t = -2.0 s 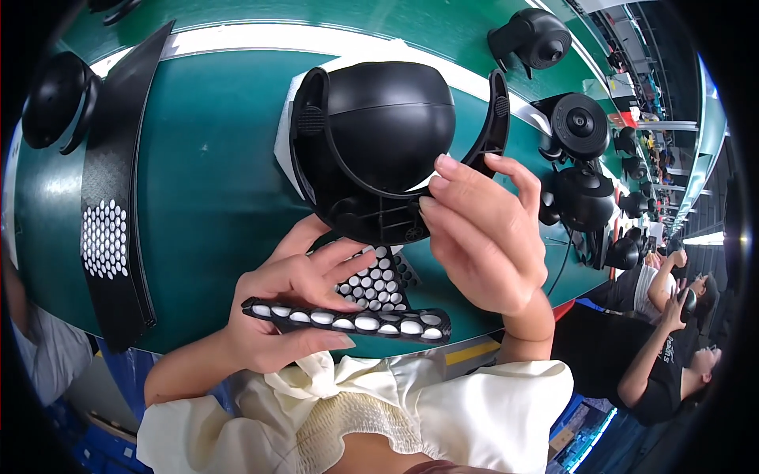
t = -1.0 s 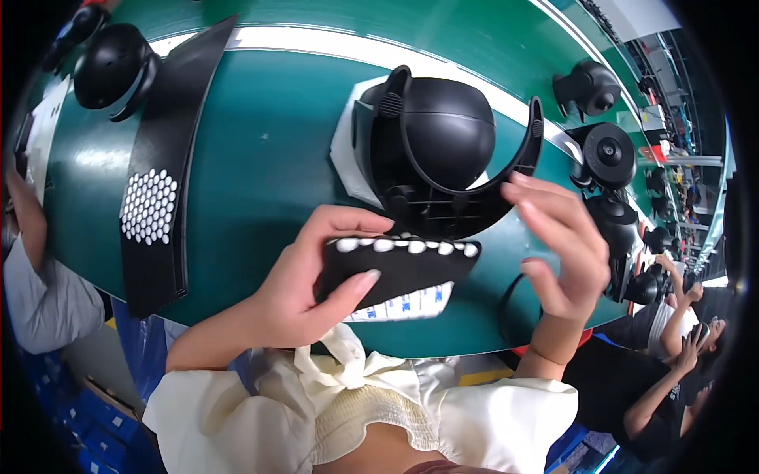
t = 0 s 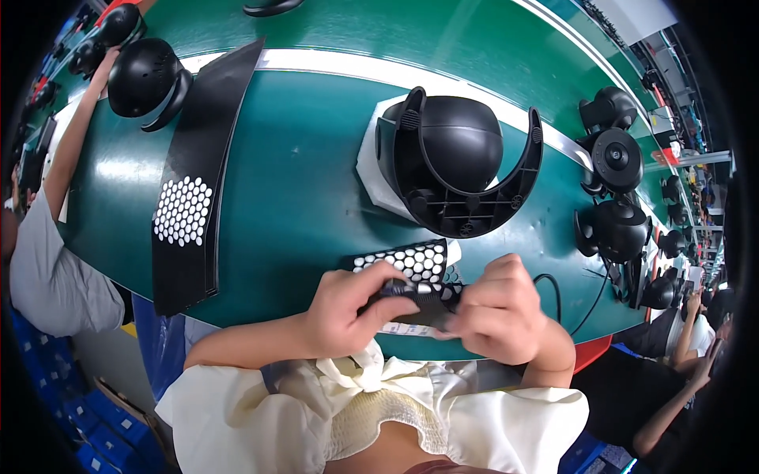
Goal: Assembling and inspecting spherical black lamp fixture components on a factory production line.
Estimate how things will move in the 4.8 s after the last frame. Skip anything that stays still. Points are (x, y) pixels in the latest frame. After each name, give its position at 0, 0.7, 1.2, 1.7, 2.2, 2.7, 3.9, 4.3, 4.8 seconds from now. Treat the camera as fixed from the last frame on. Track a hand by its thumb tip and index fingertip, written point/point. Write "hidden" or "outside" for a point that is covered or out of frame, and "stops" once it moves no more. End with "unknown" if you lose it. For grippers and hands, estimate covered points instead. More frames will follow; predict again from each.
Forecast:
black spherical lamp with crescent base: (457, 160) (457, 160) (454, 157) (457, 159) (445, 159) (460, 156) (451, 157) (439, 161) (446, 161)
black sheet of adhesive rubber pads: (413, 296) (444, 330) (446, 328) (440, 313) (432, 305) (449, 292) (441, 291) (433, 302) (434, 294)
left hand: (408, 301)/(404, 283) (412, 330)/(428, 314) (409, 322)/(430, 307) (400, 300)/(418, 291) (384, 288)/(406, 269) (406, 277)/(416, 262) (394, 269)/(411, 256) (387, 282)/(403, 270) (393, 279)/(401, 264)
right hand: (445, 317)/(450, 304) (473, 242)/(496, 218) (474, 241)/(487, 231) (470, 264)/(469, 264) (522, 232)/(537, 222) (509, 204)/(512, 195) (493, 195)/(477, 175) (489, 211)/(468, 184) (441, 250)/(466, 193)

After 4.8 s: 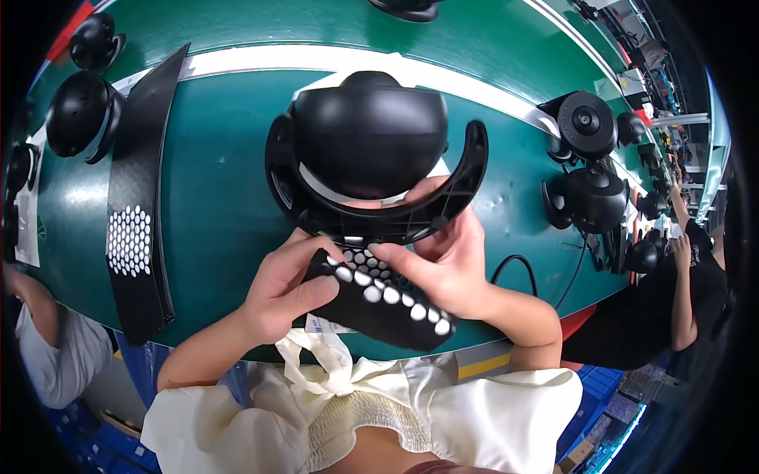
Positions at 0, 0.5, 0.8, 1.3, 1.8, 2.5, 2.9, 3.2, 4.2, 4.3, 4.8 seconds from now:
black spherical lamp with crescent base: (371, 154) outside outside outside stops
black spherical lamp with crescent base: (407, 8) (407, 8) (407, 8) (407, 8) outside (375, 156) (374, 139) (374, 139) (374, 139) (374, 139) (324, 165)
black sheet of adhesive rubber pads: (379, 302) (345, 288) (346, 278) (346, 264) (353, 298) (322, 302) (325, 270) (298, 293) (290, 271) (313, 280) (343, 302)
left hand: (330, 292)/(341, 272) (295, 280)/(303, 273) (301, 270)/(304, 266) (303, 256)/(322, 227) (307, 287)/(316, 268) (265, 287)/(279, 282) (300, 295)/(259, 250) (303, 322)/(268, 264) (290, 281)/(278, 262) (294, 291)/(289, 270) (332, 318)/(344, 290)
right hand: (383, 252)/(406, 184) (312, 54)/(325, 34) (309, 16)/(315, 12) outside (573, 19)/(522, 0) (471, 96)/(443, 93) (413, 289)/(450, 218) (352, 306)/(348, 247) (368, 285)/(348, 294) (383, 231)/(382, 181) (325, 137)/(307, 68)

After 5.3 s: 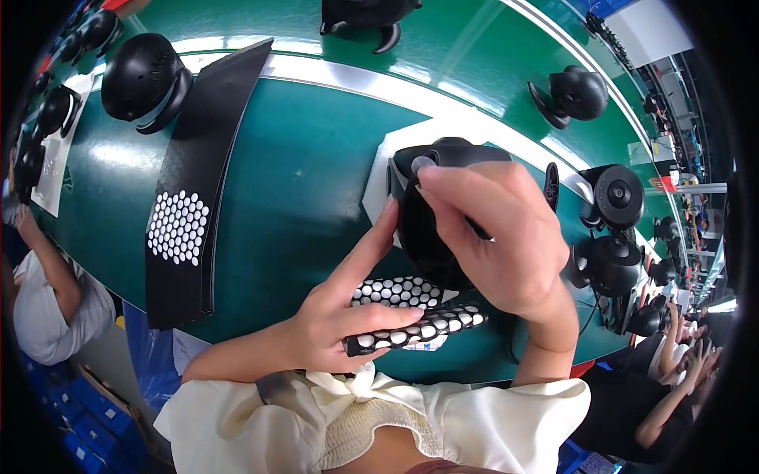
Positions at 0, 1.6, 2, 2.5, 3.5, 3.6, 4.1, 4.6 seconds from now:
black spherical lamp with crescent base: (441, 213) (467, 208) (465, 206) (463, 208) (475, 213) (475, 213) (460, 205) (455, 205)
black sheet of adhesive rubber pads: (415, 328) (396, 316) (397, 318) (399, 306) (399, 327) (397, 324) (419, 373) (417, 375)
left hand: (395, 336)/(419, 318) (390, 336)/(374, 301) (393, 340)/(377, 300) (370, 322)/(367, 277) (385, 331)/(398, 311) (394, 330)/(402, 312) (398, 354)/(394, 350) (395, 367)/(391, 359)
right hand: (437, 201)/(429, 177) (551, 205)/(557, 190) (577, 198)/(553, 176) (564, 198)/(561, 179) (429, 346)/(423, 328) (431, 339)/(429, 335) (461, 284)/(494, 228) (457, 275)/(469, 257)

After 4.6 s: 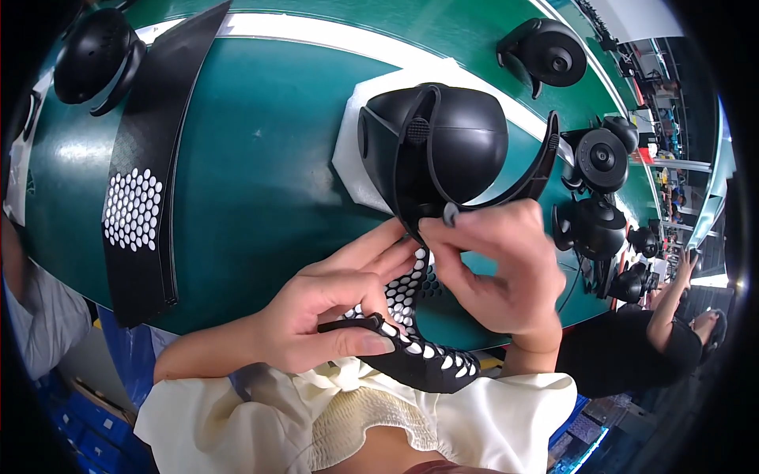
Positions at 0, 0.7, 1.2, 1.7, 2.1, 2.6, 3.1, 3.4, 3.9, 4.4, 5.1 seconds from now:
black spherical lamp with crescent base: (441, 154) (441, 155) (456, 160) (458, 160) (455, 162) (451, 160) (451, 156) stops
black sheet of adhesive rubber pads: (409, 355) (410, 335) (437, 337) (442, 338) (434, 335) (435, 329) (413, 288) (414, 311) (410, 306) (406, 286) (427, 332)
left hand: (383, 348)/(376, 339) (373, 314)/(370, 304) (407, 326)/(417, 320) (403, 326)/(419, 319) (393, 318)/(410, 309) (396, 314)/(406, 303) (378, 290)/(359, 266) (393, 320)/(405, 296) (388, 312)/(396, 293) (392, 279)/(386, 266) (403, 333)/(422, 314)
right hand: (446, 236)/(463, 213) (447, 262)/(460, 202) (484, 226)/(497, 219) (479, 232)/(489, 218) (467, 248)/(486, 211) (484, 229)/(477, 208) (490, 290)/(503, 249) (434, 322)/(450, 297) (472, 339)/(457, 297) (450, 315)/(445, 312) (470, 244)/(507, 203)

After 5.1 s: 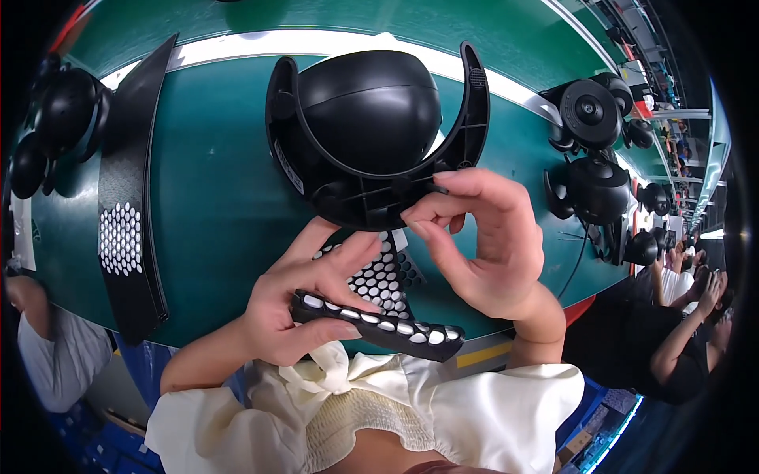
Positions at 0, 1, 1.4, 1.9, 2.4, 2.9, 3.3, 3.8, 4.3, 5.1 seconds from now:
black spherical lamp with crescent base: (371, 134) (372, 137) (372, 139) (382, 135) (388, 134) (375, 133) (378, 136) (364, 147) outside outside
black sheet of adhesive rubber pads: (379, 327) (369, 311) (377, 301) (396, 289) (397, 287) (398, 286) (391, 285) (380, 306) (351, 273) (358, 281)
left hand: (355, 329)/(370, 308) (340, 304)/(342, 289) (349, 308)/(358, 279) (373, 294)/(381, 266) (374, 288)/(381, 259) (373, 285)/(379, 260) (367, 288)/(373, 263) (366, 312)/(379, 289) (352, 270)/(355, 241) (345, 279)/(350, 250)
right hand: (422, 225)/(443, 170) (430, 244)/(437, 261) (492, 209)/(497, 194) (465, 182)/(470, 170) (459, 183)/(472, 163) (487, 171)/(487, 141) (459, 164)/(421, 158) (418, 202)/(406, 181) outside outside

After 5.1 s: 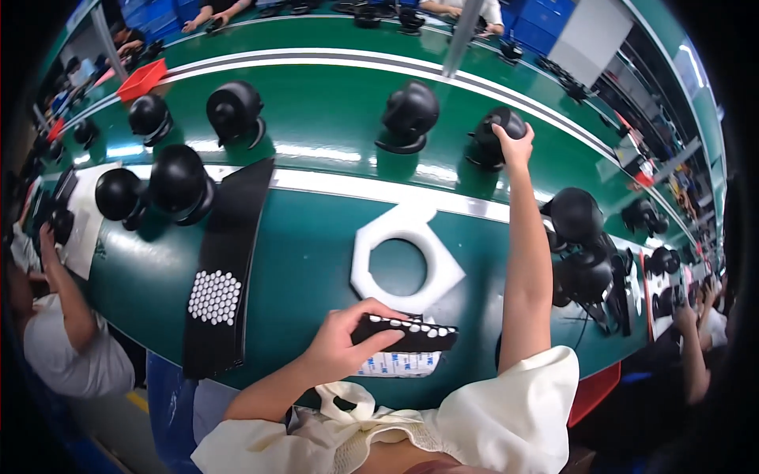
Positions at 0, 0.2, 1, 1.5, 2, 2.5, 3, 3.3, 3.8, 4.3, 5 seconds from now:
black spherical lamp with crescent base: (498, 136) (502, 141) (414, 259) (414, 259) (414, 259) (414, 259) (412, 261) (398, 266) (395, 269) (396, 269) (410, 263)
black sheet of adhesive rubber pads: (406, 338) (407, 335) (398, 331) (401, 328) (383, 336) (403, 338) (416, 337) (422, 337) (417, 342) (413, 336) (408, 334)
left hand: (398, 336)/(402, 320) (395, 331)/(405, 314) (374, 327)/(382, 308) (383, 339)/(371, 312) (390, 347)/(382, 331) (403, 343)/(394, 335) (393, 346)/(398, 330) (401, 349)/(403, 329) (404, 353)/(406, 334) (399, 348)/(400, 326) (385, 338)/(389, 322)
right hand: (495, 126)/(530, 125) (535, 137)/(517, 132) (478, 212)/(484, 246) (457, 287)/(477, 260) (411, 347)/(401, 325) (436, 343)/(428, 333) (481, 258)/(501, 224) (396, 246)/(397, 209) (399, 250)/(402, 207) (408, 268)/(385, 232) (472, 220)/(467, 214)

